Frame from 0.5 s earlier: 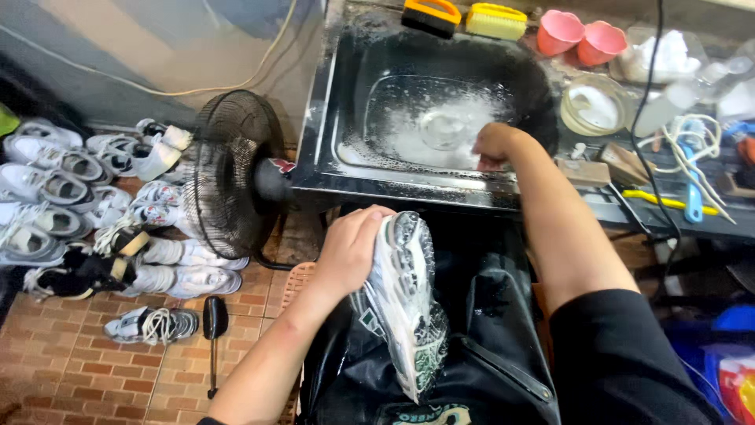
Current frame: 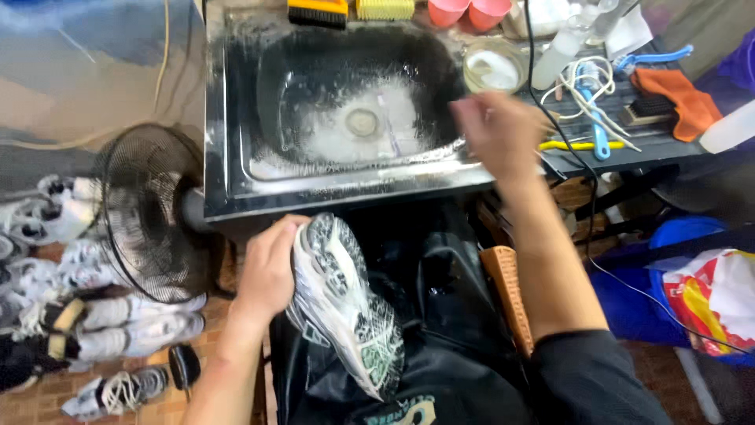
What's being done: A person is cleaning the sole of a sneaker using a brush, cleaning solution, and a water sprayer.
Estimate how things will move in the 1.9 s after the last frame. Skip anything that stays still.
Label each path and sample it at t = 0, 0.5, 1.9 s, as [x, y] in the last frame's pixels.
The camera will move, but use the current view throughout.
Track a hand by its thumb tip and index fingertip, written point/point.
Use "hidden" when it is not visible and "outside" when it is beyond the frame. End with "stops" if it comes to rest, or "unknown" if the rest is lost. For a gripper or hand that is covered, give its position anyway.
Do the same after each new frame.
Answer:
white and grey sneaker: [344, 301] [337, 308] [340, 323]
left hand: [288, 221]/[319, 223] [294, 210]/[313, 228] [314, 216]/[313, 263]
right hand: [455, 104]/[464, 109] [535, 148]/[542, 143] [436, 199]/[443, 189]

